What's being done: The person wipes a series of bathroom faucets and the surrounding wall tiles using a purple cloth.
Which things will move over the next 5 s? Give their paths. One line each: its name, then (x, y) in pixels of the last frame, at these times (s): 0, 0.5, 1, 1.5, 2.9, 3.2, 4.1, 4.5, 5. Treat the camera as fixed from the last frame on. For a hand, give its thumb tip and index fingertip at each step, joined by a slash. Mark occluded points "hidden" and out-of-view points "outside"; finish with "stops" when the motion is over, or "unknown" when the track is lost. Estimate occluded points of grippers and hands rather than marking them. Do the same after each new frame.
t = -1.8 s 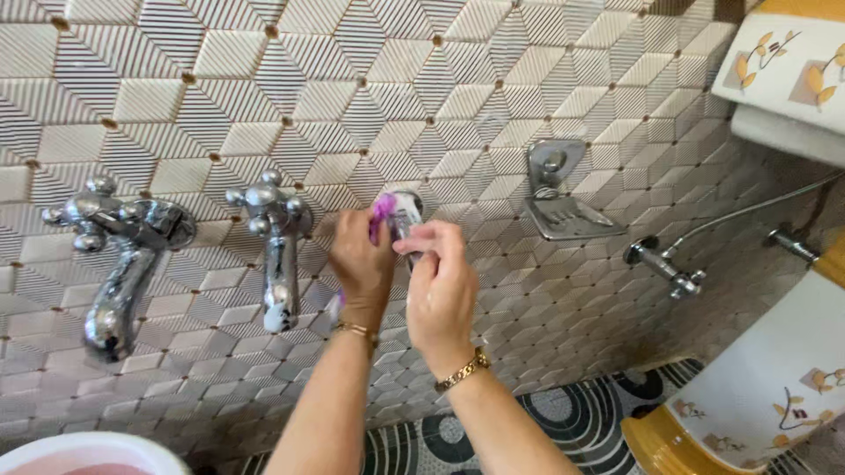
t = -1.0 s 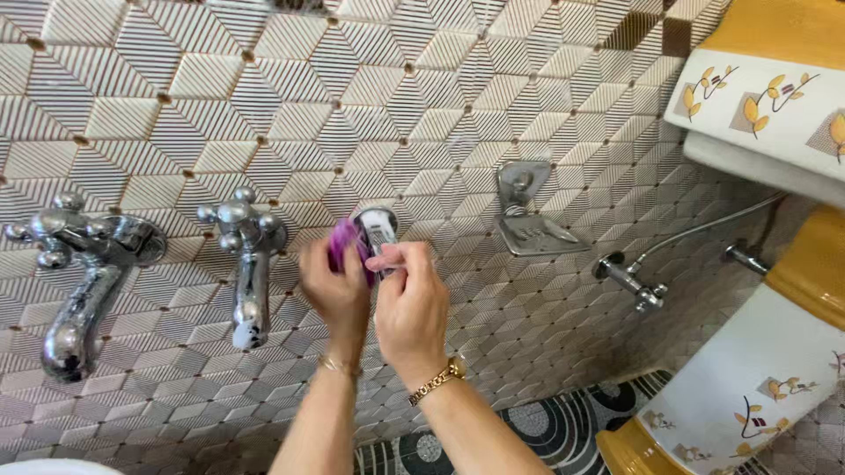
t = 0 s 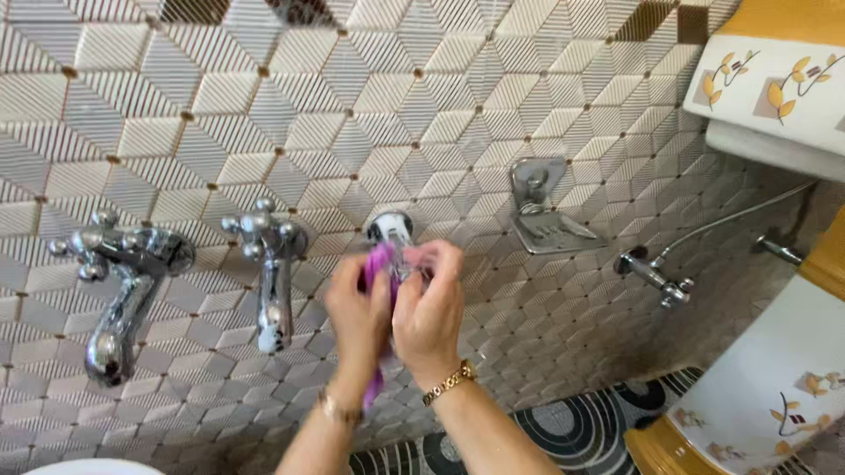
purple cloth: (380, 270) (383, 275) (395, 316) (401, 346) (414, 342) (388, 292) (402, 278) (410, 223) (414, 218)
left hand: (380, 269)/(375, 265) (382, 254)/(374, 256) (388, 279)/(380, 276) (395, 337)/(393, 327) (411, 318)/(404, 319) (382, 257)/(375, 266) (387, 286)/(392, 272) (391, 230)/(401, 227) (397, 227)/(404, 223)
right hand: (414, 271)/(420, 244) (424, 276)/(438, 226) (417, 264)/(396, 234) (415, 268)/(391, 243) (416, 263)/(396, 249) (419, 268)/(403, 240) (424, 269)/(413, 241) (427, 269)/(425, 233) (427, 264)/(425, 236)

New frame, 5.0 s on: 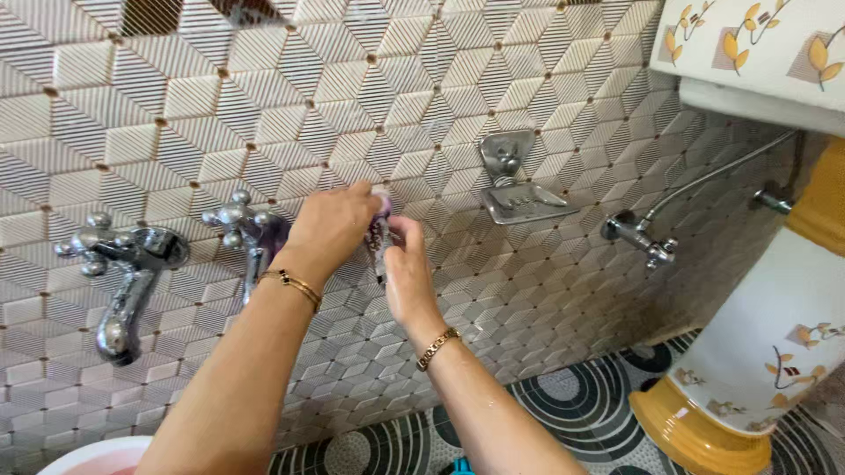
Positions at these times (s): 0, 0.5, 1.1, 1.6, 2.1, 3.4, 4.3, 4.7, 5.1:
purple cloth: (380, 203) (373, 208) (370, 207) (377, 206) (355, 234) (397, 303) (403, 294) stops
left hand: (364, 213)/(371, 210) (356, 222)/(367, 201) (373, 218)/(371, 207) (380, 220)/(378, 211) (373, 256)/(357, 232) (419, 215)/(377, 180) (380, 218)/(384, 202) stops
right hand: (392, 246)/(390, 220) (396, 249)/(389, 228) (399, 248)/(391, 233) (383, 257)/(379, 243) (391, 246)/(384, 227) (363, 247)/(342, 221) (381, 209)/(363, 223) (376, 211)/(358, 224) (379, 212)/(370, 235)

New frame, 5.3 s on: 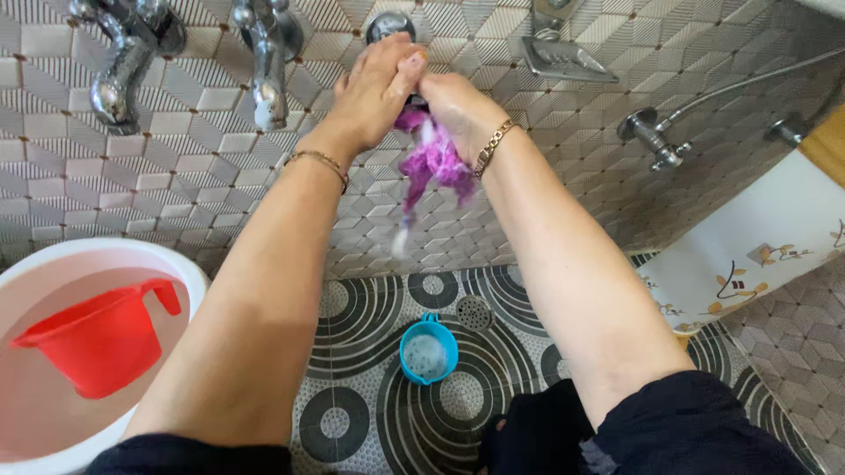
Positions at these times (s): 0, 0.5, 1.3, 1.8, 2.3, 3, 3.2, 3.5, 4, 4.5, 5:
purple cloth: (432, 158) (470, 121) (405, 143) (396, 129) (373, 132) (381, 130) (458, 143) (421, 103) (392, 139) (362, 52) (372, 47)
left hand: (417, 61)/(418, 49) (421, 84)/(413, 49) (416, 94)/(408, 70) (415, 93)/(407, 79) (411, 88)/(409, 78) (419, 91)/(408, 75) (416, 92)/(412, 78) (417, 91)/(414, 67) (407, 84)/(409, 61) (359, 95)/(353, 62) (445, 119)/(426, 129)
right hand: (410, 58)/(394, 90) (433, 42)/(439, 77) (424, 143)/(407, 134) (406, 141)/(385, 129) (394, 141)/(377, 136) (409, 148)/(386, 139) (456, 128)/(445, 112) (418, 76)/(401, 73) (398, 132)/(381, 120) (363, 52)/(361, 50) (383, 53)/(372, 50)

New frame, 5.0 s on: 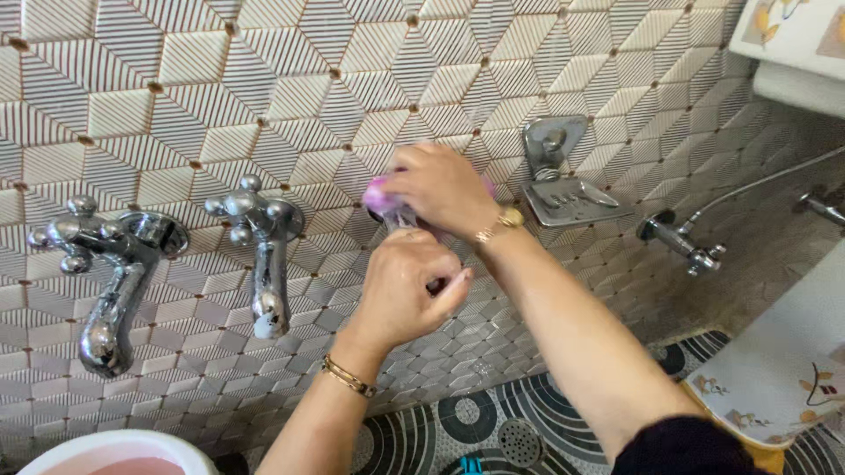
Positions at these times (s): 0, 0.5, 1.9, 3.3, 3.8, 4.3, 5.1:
purple cloth: (384, 197) (412, 195) (399, 330) (397, 195) (399, 202) (400, 198) (383, 333)
left hand: (469, 279)/(451, 289) (468, 267)/(451, 283) (379, 288)/(372, 268) (392, 229)/(383, 191) (389, 221)/(389, 196) (393, 223)/(393, 195) (381, 351)/(382, 303)
right hand: (396, 200)/(385, 199) (414, 208)/(417, 190) (407, 286)/(408, 278) (405, 242)/(393, 223) (401, 250)/(389, 235) (406, 255)/(393, 245) (450, 267)/(434, 252)

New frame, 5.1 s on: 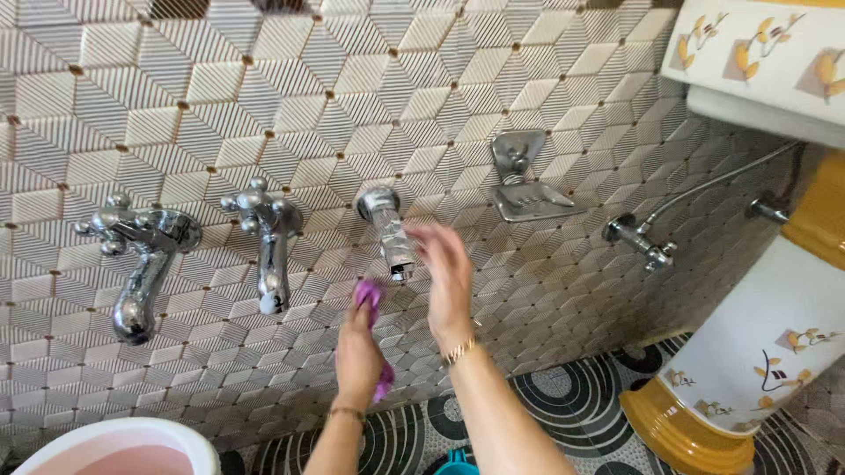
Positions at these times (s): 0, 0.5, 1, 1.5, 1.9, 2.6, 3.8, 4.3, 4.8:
purple cloth: (371, 317) (404, 346) (432, 306) (365, 190) (359, 191) (376, 192) (332, 179) (368, 191) (357, 214)
left hand: (370, 333)/(370, 290) (388, 334)/(384, 297) (411, 329)/(424, 308) (429, 249)/(416, 250) (425, 244)/(413, 251) (420, 238)/(411, 249) (421, 239)/(411, 251) (405, 244)/(407, 251) (393, 266)/(377, 255)
right hand: (422, 249)/(409, 238) (431, 362)/(424, 354) (440, 292)/(430, 288) (384, 192)/(372, 191) (381, 195)/(370, 190) (386, 219)/(384, 192) (334, 227)/(342, 192) (391, 197)/(381, 181) (390, 217)/(373, 221)

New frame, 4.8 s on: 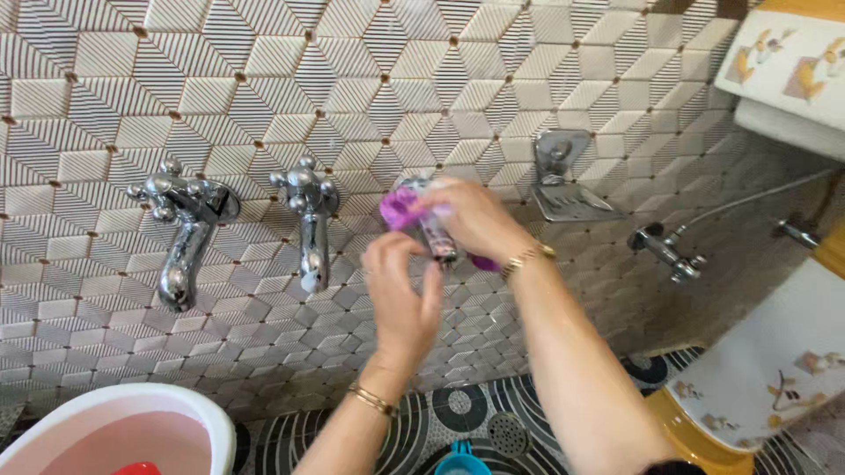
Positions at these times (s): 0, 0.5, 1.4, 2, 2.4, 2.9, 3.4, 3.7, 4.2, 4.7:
purple cloth: (403, 207) (300, 240) (313, 239) (335, 236) (336, 253) (325, 235) (339, 276) (319, 309) (326, 318) (354, 271)
left hand: (438, 263)/(424, 250) (296, 242)/(305, 233) (298, 253)/(310, 229) (292, 231)/(297, 204) (316, 233)/(309, 205) (284, 231)/(303, 226) (304, 246)/(308, 225) (306, 254)/(315, 231) (299, 256)/(316, 236) (304, 231)/(313, 219)
right hand: (436, 214)/(417, 216) (333, 253)/(321, 241) (311, 242)/(335, 225) (317, 213)/(324, 210) (336, 210)/(315, 205) (322, 229)/(334, 206) (365, 232)/(343, 242) (343, 264)/(327, 253) (334, 254)/(315, 273) (359, 243)/(360, 236)

